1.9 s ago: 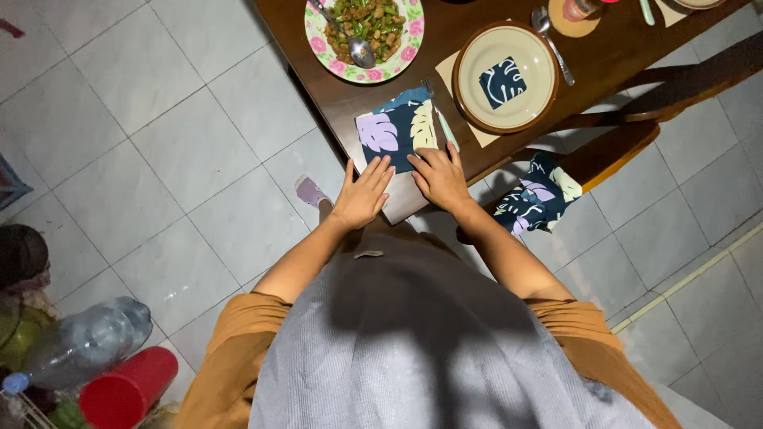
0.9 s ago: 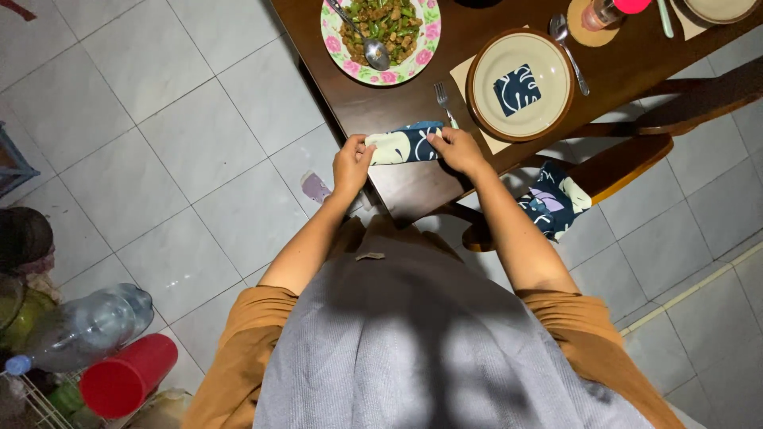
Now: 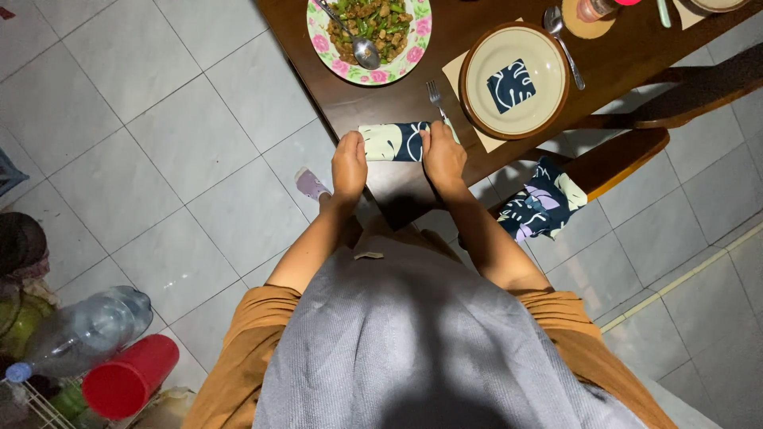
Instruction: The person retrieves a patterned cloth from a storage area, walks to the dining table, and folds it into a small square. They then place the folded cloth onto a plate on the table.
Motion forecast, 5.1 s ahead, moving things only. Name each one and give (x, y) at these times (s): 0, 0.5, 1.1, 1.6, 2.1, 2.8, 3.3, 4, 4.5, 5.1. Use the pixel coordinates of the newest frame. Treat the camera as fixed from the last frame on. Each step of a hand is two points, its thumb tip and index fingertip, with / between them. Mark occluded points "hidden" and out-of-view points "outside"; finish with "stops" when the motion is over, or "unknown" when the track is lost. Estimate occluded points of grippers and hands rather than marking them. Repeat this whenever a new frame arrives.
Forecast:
navy and cream leaf-patterned cloth: (396, 142) (399, 145) (395, 144) (400, 143) (404, 139) (401, 167) (402, 154) (400, 146) stops
left hand: (359, 142)/(359, 142) (397, 172)/(389, 137) (397, 171)/(388, 137) (391, 161)/(389, 132) (393, 155)/(400, 148) (380, 182)/(395, 173) (389, 176)/(385, 166) (387, 153)/(380, 155) (392, 160)/(384, 133) (394, 160)/(391, 131)
right hand: (422, 132)/(433, 133) (424, 137)/(435, 122) (396, 161)/(412, 129) (417, 159)/(414, 134) (433, 162)/(421, 138) (416, 187)/(407, 176) (414, 171)/(415, 167) (411, 147)/(419, 156) (409, 148)/(421, 155) (393, 158)/(402, 128)

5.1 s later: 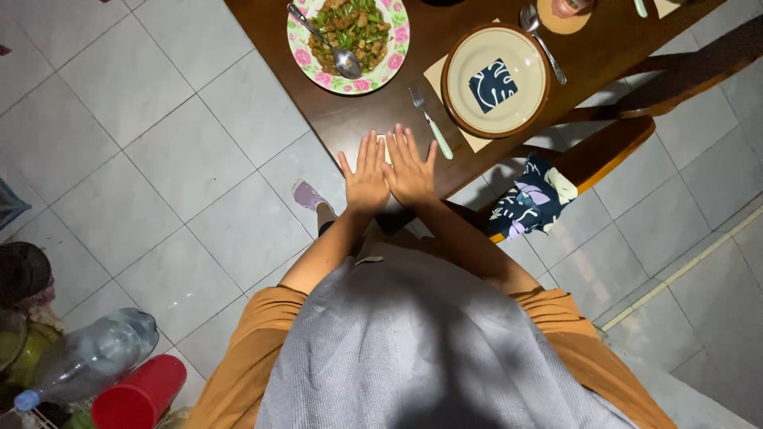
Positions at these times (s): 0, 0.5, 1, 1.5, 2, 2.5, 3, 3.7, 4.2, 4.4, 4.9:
navy and cream leaf-patterned cloth: (384, 151) (387, 148) (387, 160) (409, 194) (351, 182) (192, 136) (82, 63) outside outside outside outside
left hand: (383, 166)/(378, 137) (384, 166)/(379, 137) (380, 160)/(375, 145) (404, 195)/(400, 177) (344, 176)/(356, 170) (175, 129)/(193, 110) (56, 46)/(85, 25) outside outside outside outside
right hand: (381, 163)/(389, 133) (387, 160)/(392, 130) (391, 172)/(392, 141) (417, 157)/(421, 144) (348, 143)/(351, 139) (168, 82)/(171, 74) outside/(79, 24) outside outside outside outside

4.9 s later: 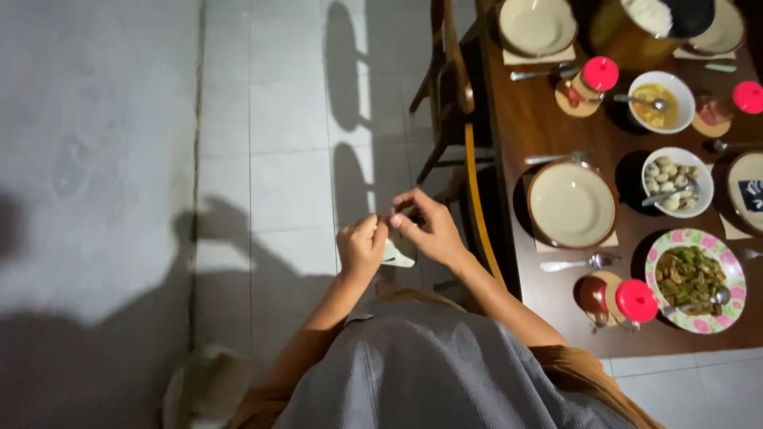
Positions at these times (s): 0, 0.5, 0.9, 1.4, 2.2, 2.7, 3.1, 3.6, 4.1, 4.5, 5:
navy and cream leaf-patterned cloth: (395, 245) (386, 116) (395, 29) (471, 15) (524, 20) (526, 27) (532, 29) (537, 20) (531, 33) (529, 36) (533, 27)
left hand: (384, 218)/(378, 225) (387, 81)/(386, 62) (394, 8)/outside (452, 18)/(451, 26) (520, 6)/(524, 1) (532, 15)/(542, 2) (526, 26)/(535, 20) (526, 16)/(536, 20) (523, 27)/(529, 31) (517, 29)/(529, 33) (525, 20)/(540, 23)
right hand: (395, 218)/(397, 205) (386, 96)/(386, 98) (404, 20)/(407, 29) (490, 7)/(485, 13) (525, 30)/(531, 30) (533, 39)/(541, 46) (542, 30)/(546, 36) (530, 25)/(548, 17) (522, 42)/(548, 35) (522, 46)/(547, 39) (526, 39)/(551, 33)

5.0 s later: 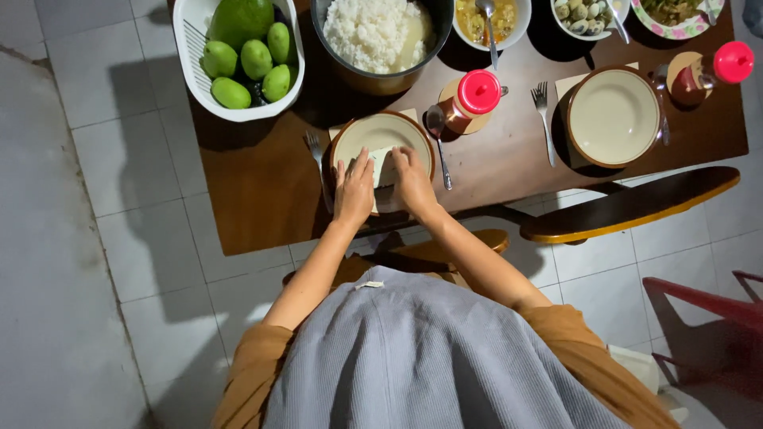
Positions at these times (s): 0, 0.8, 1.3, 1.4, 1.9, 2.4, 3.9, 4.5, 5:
left hand: (370, 178)/(371, 157) (463, 265)/(436, 225) (599, 346)/(603, 302) (623, 357)/(636, 311) (757, 328)/outside outside outside outside outside
right hand: (402, 176)/(395, 147) (498, 256)/(529, 224) (632, 359)/(681, 343) (658, 372)/(707, 360) outside outside outside outside outside

